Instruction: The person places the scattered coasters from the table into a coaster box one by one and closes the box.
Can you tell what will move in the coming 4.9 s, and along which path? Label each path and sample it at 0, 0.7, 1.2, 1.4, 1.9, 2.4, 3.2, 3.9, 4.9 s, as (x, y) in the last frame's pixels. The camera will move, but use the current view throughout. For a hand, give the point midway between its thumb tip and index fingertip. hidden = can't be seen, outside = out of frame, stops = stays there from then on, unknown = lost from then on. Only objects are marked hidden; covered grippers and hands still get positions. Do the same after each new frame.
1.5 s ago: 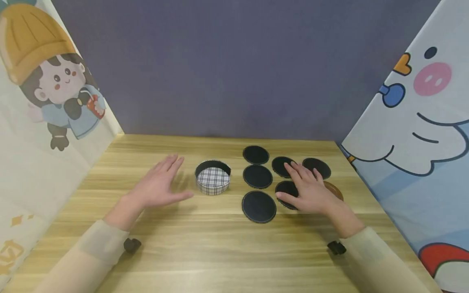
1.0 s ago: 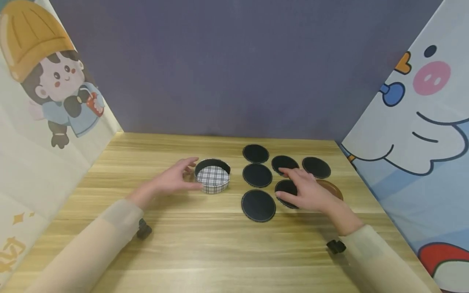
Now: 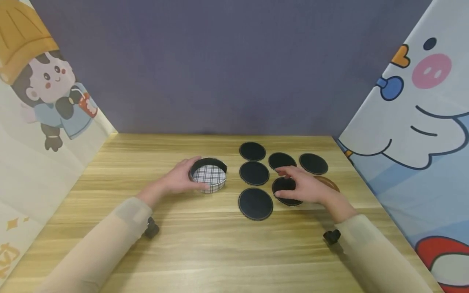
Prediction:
round black coaster: (255, 203) (255, 203) (255, 204) (255, 204) (257, 203) (257, 191) (241, 166) (223, 161) (208, 169)
right hand: (279, 182) (257, 204) (257, 205) (257, 206) (258, 205) (258, 192) (242, 166) (223, 162) (209, 172)

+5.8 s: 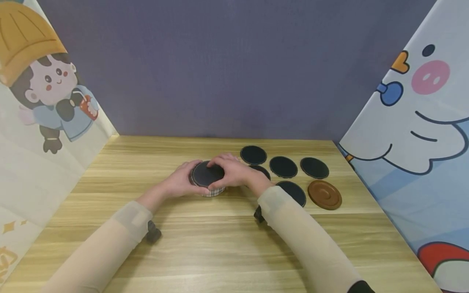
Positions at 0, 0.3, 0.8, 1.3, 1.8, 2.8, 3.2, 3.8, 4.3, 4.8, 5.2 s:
round black coaster: (314, 168) (314, 168) (314, 168) (314, 168) (314, 168) (313, 167) (313, 167) (313, 167) (313, 163) (308, 156) (289, 157)
right hand: (209, 177) (210, 176) (233, 173) (263, 170) (302, 163) (315, 166) (314, 166) (316, 166) (315, 162) (310, 157) (289, 157)

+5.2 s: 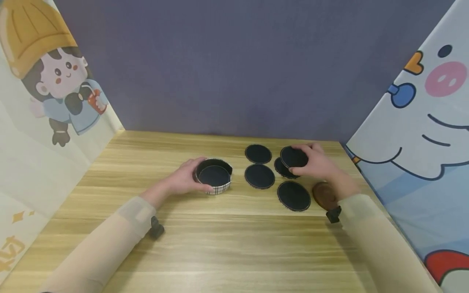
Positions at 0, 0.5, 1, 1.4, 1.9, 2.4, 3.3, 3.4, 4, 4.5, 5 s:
round black coaster: (295, 157) (262, 158) (237, 159) (223, 164) (213, 169) (210, 172) (213, 176) stops
right hand: (295, 158) (262, 159) (236, 160) (222, 166) (212, 171) (209, 175) (223, 168) (229, 166) (272, 161) (290, 164) (290, 167)

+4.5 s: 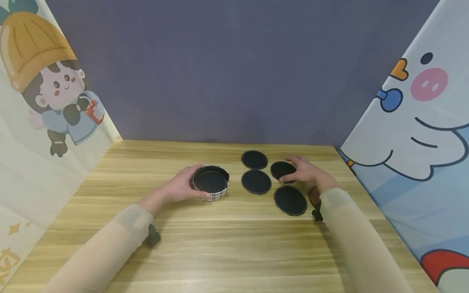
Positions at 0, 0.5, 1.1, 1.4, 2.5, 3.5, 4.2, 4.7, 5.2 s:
round black coaster: (284, 172) (283, 171) (283, 172) (283, 172) (278, 165) (252, 166) (224, 169) (212, 173) (209, 176)
right hand: (285, 169) (286, 171) (285, 171) (285, 171) (279, 167) (250, 167) (222, 170) (211, 175) (208, 179)

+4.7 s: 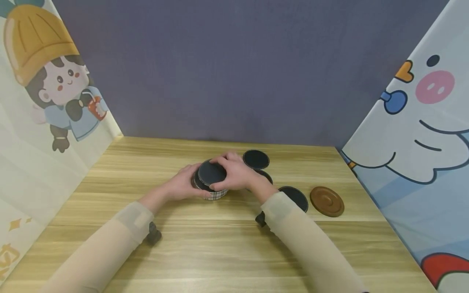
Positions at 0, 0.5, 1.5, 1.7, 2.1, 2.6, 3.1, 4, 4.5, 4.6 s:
right hand: (211, 175) (208, 178) (222, 174) (235, 175) (262, 186) (286, 196) (291, 203) stops

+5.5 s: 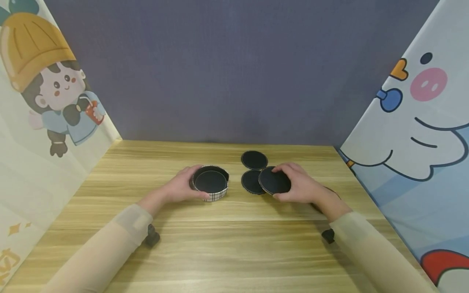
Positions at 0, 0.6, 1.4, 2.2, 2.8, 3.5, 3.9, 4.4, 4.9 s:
round black coaster: (276, 181) (248, 171) (219, 168) (207, 177) (208, 179) stops
right hand: (276, 185) (248, 174) (219, 169) (208, 179) (210, 179) (235, 173) (251, 176) (260, 182) (259, 183)

